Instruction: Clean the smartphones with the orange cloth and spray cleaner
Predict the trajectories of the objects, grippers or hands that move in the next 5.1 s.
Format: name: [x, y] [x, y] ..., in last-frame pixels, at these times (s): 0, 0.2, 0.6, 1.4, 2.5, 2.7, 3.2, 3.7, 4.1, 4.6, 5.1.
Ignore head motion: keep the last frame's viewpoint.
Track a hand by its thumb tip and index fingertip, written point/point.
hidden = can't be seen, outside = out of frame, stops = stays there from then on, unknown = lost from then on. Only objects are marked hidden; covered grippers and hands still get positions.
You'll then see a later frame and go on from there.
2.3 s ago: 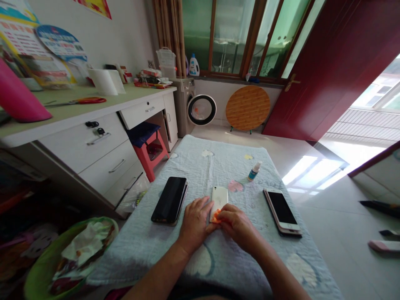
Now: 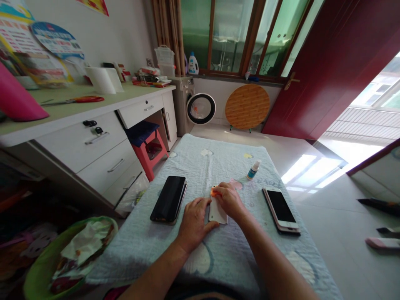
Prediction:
orange cloth: [214, 193] [211, 203] [211, 216] [223, 193] [220, 208] [219, 208] [219, 211] [221, 208] [213, 206] [216, 213] [220, 202]
left hand: [219, 223]/[213, 202] [218, 219]/[208, 196] [216, 218]/[209, 194] [219, 222]/[214, 202] [222, 223]/[216, 203] [217, 216]/[216, 206] [210, 213]/[210, 195] [214, 213]/[212, 214] [208, 206]/[215, 198] [214, 212]/[218, 206] [207, 208]/[208, 200]
right hand: [216, 193]/[211, 195] [212, 204]/[207, 207] [215, 219]/[208, 223] [227, 195]/[222, 193] [221, 203]/[220, 198] [219, 207]/[216, 199] [220, 208]/[224, 206] [235, 194]/[232, 191] [213, 217]/[207, 211] [219, 210]/[217, 201] [227, 204]/[224, 205]

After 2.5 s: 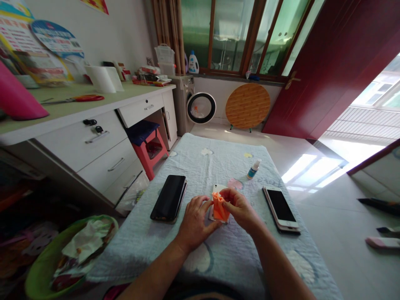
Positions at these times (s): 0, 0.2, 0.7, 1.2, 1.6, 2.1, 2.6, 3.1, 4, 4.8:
orange cloth: [220, 207] [219, 207] [219, 209] [221, 207] [213, 205] [216, 212] [221, 202] [223, 210] [221, 190] [229, 217]
left hand: [222, 222]/[216, 202] [217, 215]/[217, 205] [210, 212]/[210, 194] [214, 212]/[212, 213] [209, 205]/[215, 197] [214, 211]/[218, 205] [207, 207]/[208, 199] [219, 217]/[219, 208] [219, 219]/[218, 209] [217, 218]/[214, 201]
right hand: [221, 202]/[220, 197] [219, 206]/[217, 198] [220, 207]/[224, 205] [236, 193]/[232, 190] [213, 216]/[207, 210] [219, 209]/[217, 200] [228, 204]/[224, 204] [230, 221]/[221, 203] [221, 197]/[212, 196] [232, 207]/[226, 205]

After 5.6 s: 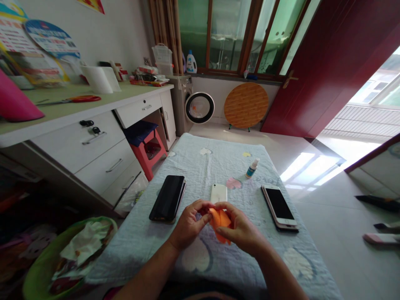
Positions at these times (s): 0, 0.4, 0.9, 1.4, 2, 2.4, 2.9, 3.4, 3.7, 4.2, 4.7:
orange cloth: [221, 223] [218, 222] [219, 224] [215, 219] [218, 224] [220, 202] [220, 215] [221, 198] [217, 190] [217, 212] [224, 198]
left hand: [213, 215]/[216, 208] [210, 209]/[213, 213] [216, 229]/[216, 201] [212, 218]/[215, 204] [214, 215]/[211, 217] [215, 218]/[212, 207] [216, 219]/[213, 203] [215, 217]/[214, 204] [215, 215]/[210, 198] [216, 219]/[212, 198] [216, 221]/[216, 204]
right hand: [219, 229]/[214, 211] [222, 219]/[219, 220] [223, 205]/[226, 206] [219, 223]/[216, 211] [219, 219]/[218, 214] [227, 202]/[219, 198] [224, 225]/[210, 215] [222, 202]/[216, 195] [217, 196]/[211, 190] [221, 222]/[207, 215] [232, 202]/[219, 196]

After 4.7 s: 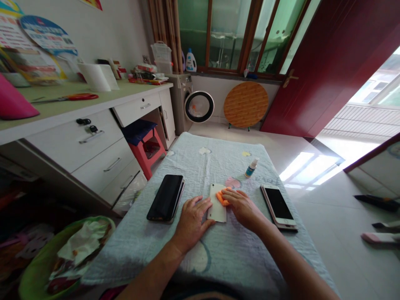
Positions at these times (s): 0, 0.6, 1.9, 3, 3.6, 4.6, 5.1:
orange cloth: [223, 197] [223, 208] [214, 206] [214, 212] [225, 224] [225, 206] [212, 216]
left hand: [214, 221]/[214, 204] [213, 221]/[213, 202] [214, 221]/[216, 223] [206, 220]/[211, 202] [200, 220]/[211, 204] [203, 217]/[213, 204] [211, 215]/[212, 209]
right hand: [230, 201]/[218, 195] [227, 216]/[215, 206] [214, 215]/[205, 215] [213, 225]/[202, 219] [232, 223]/[220, 212] [229, 203]/[227, 194] [211, 209]/[214, 195]

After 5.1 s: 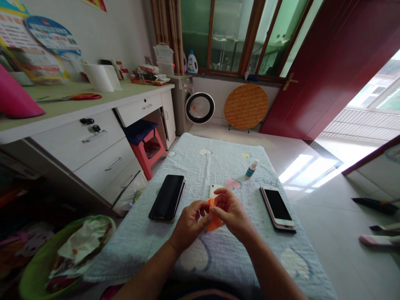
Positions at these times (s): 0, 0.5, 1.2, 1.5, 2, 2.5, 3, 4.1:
orange cloth: [214, 216] [213, 213] [216, 213] [212, 212] [212, 213] [213, 212] [228, 202] [222, 213]
left hand: [212, 214]/[213, 209] [211, 212]/[213, 207] [205, 206]/[207, 203] [205, 205]/[207, 201] [201, 205]/[207, 201] [199, 202]/[203, 198] [201, 203]/[204, 199] [212, 217]/[214, 209]
right hand: [213, 209]/[216, 195] [216, 209]/[219, 199] [228, 206]/[229, 198] [224, 210]/[223, 199] [224, 223]/[212, 211] [220, 214]/[211, 215] [238, 191]/[231, 195] [225, 224]/[213, 220]

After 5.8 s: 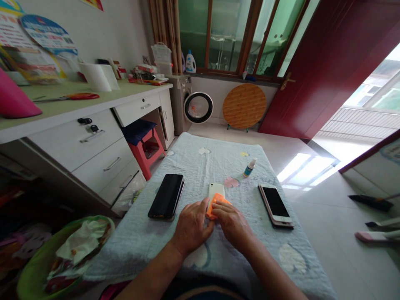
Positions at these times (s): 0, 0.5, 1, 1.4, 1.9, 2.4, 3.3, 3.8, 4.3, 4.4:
orange cloth: [216, 206] [216, 212] [220, 195] [221, 192] [224, 222] [242, 220] [239, 208] [247, 205] stops
white smartphone: [216, 202] [216, 202] [216, 202] [216, 202] [216, 202] [218, 200] [219, 195] [225, 197] stops
left hand: [211, 220]/[212, 200] [207, 226]/[215, 201] [211, 225]/[215, 196] [217, 219]/[217, 203] [208, 220]/[215, 208] [230, 214]/[217, 195] [214, 195]/[221, 191] [224, 204]/[226, 188] [224, 201]/[225, 187] [223, 199]/[225, 187]
right hand: [215, 215]/[208, 216] [211, 225]/[204, 227] [222, 199]/[216, 204] [219, 198]/[214, 201] [225, 231]/[216, 239] [248, 211]/[241, 210] [244, 200]/[242, 199] [222, 209]/[231, 192] [221, 212]/[233, 193] [220, 213]/[232, 193]

